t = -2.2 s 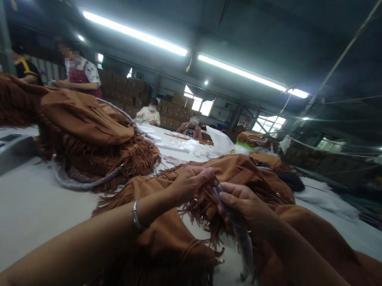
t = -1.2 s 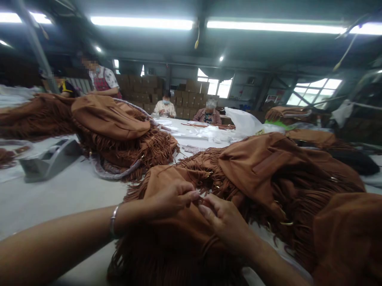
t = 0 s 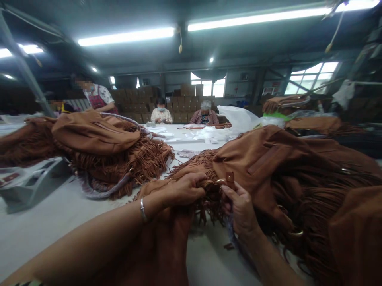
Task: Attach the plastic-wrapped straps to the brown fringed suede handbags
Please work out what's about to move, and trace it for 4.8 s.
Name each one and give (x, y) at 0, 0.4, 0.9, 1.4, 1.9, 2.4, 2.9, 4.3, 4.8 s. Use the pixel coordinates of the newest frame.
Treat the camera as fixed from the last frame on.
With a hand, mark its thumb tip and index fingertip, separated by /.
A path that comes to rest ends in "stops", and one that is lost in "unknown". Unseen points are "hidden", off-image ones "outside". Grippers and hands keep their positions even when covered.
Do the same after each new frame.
brown fringed suede handbag: (160, 238) (160, 261) (143, 255) (160, 240) (154, 238) (152, 246) (152, 250) (151, 241) (149, 248)
plastic-wrapped brown strap: (233, 234) (240, 246) (235, 232) (231, 227) (225, 225) (224, 230) (225, 232) (236, 232) (236, 238)
left hand: (202, 193)/(207, 189) (202, 194)/(208, 188) (212, 175)/(213, 176) (217, 212)/(214, 204) (212, 203)/(206, 202) (212, 206)/(211, 196) (214, 208)/(213, 200) (214, 200)/(206, 199) (215, 201)/(205, 200)
right hand: (221, 184)/(222, 184) (215, 191)/(215, 186) (214, 197)/(213, 190) (214, 195)/(216, 191) (215, 183)/(216, 194) (212, 187)/(215, 198) (212, 190)/(218, 201) (220, 192)/(223, 206) (216, 192)/(219, 203)

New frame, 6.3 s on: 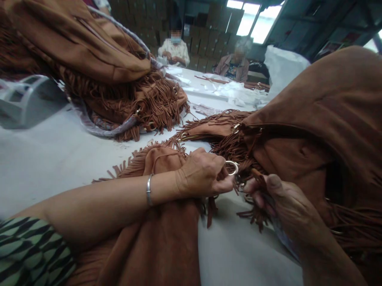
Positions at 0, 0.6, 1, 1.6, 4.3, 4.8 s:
brown fringed suede handbag: (155, 226) (155, 236) (155, 235) (154, 235) hidden hidden
plastic-wrapped brown strap: (281, 232) (299, 249) (293, 246) (287, 245) hidden hidden
left hand: (231, 177)/(222, 175) (232, 184)/(227, 180) (231, 187)/(225, 182) (229, 188)/(225, 182) unknown
right hand: (263, 176)/(247, 192) (244, 197)/(253, 211) (244, 200)/(243, 211) (243, 197)/(249, 214) unknown

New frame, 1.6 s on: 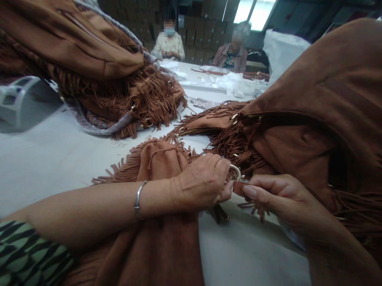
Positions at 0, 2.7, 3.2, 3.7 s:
brown fringed suede handbag: (155, 229) hidden hidden (190, 230)

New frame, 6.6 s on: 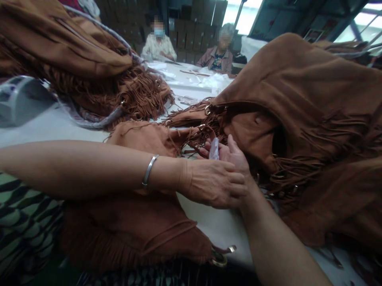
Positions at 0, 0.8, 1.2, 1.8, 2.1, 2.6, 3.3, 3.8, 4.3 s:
brown fringed suede handbag: (134, 203) (134, 203) (134, 203) (134, 203) (134, 203) (134, 203) (146, 179) (132, 151) (126, 144)
plastic-wrapped brown strap: (214, 151) (236, 147) (223, 148) (222, 147) (224, 168) (231, 172) (226, 166) (209, 159) (200, 160)
left hand: (232, 194)/(234, 194) (202, 149)/(204, 153) (222, 133)/(215, 141) (219, 122)/(213, 140) (226, 151)/(212, 163) (230, 162)/(219, 155) (205, 202)/(206, 193) (195, 158)/(197, 155) (193, 157)/(192, 151)
right hand: (230, 134)/(211, 142) (238, 154)/(238, 122) (232, 138)/(229, 146) (221, 152)/(226, 140) (234, 144)/(220, 139) (228, 144)/(227, 160) (229, 142)/(228, 155) (215, 143)/(215, 155) (200, 148)/(203, 155)

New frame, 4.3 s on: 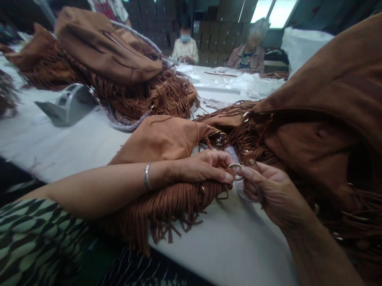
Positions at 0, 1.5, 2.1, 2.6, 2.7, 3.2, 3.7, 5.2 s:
brown fringed suede handbag: (164, 163) (166, 164) (164, 169) (159, 166) (155, 167) (153, 172) (158, 161) (159, 157)
plastic-wrapped brown strap: (240, 181) (247, 170) (249, 182) (250, 179) (248, 176) (240, 178) (239, 170) (248, 170)
left hand: (235, 180)/(231, 170) (244, 174)/(235, 189) (265, 201)/(239, 206) (249, 190)/(233, 192) (251, 201)/(229, 189) (239, 193)/(224, 184) (235, 187)/(223, 180) (233, 178)/(222, 173)
right hand: (242, 168)/(242, 175) (249, 191)/(251, 207) (249, 191)/(256, 200) (243, 193)/(251, 200) (241, 188)/(251, 194) (238, 188)/(252, 191) (237, 178)/(249, 185) (235, 184)/(241, 195)

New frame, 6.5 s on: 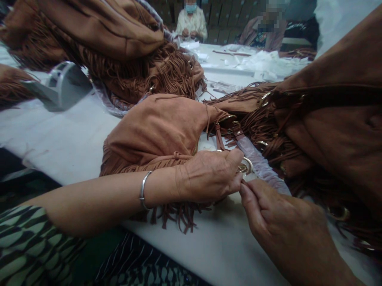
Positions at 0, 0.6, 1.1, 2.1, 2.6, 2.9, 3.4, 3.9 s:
plastic-wrapped brown strap: (261, 167) (261, 166) (260, 166) (247, 159) (250, 161) (251, 161) stops
left hand: (240, 173)/(235, 166) (238, 176)/(235, 165) (237, 175)/(235, 167) (232, 175)/(229, 167) (230, 177)/(228, 167) (232, 182)/(228, 171) (232, 178)/(229, 167) (236, 184)/(230, 169)
right hand: (247, 187)/(249, 198) (251, 187)/(251, 201) (249, 186)/(249, 199) (243, 179)/(250, 199) unknown

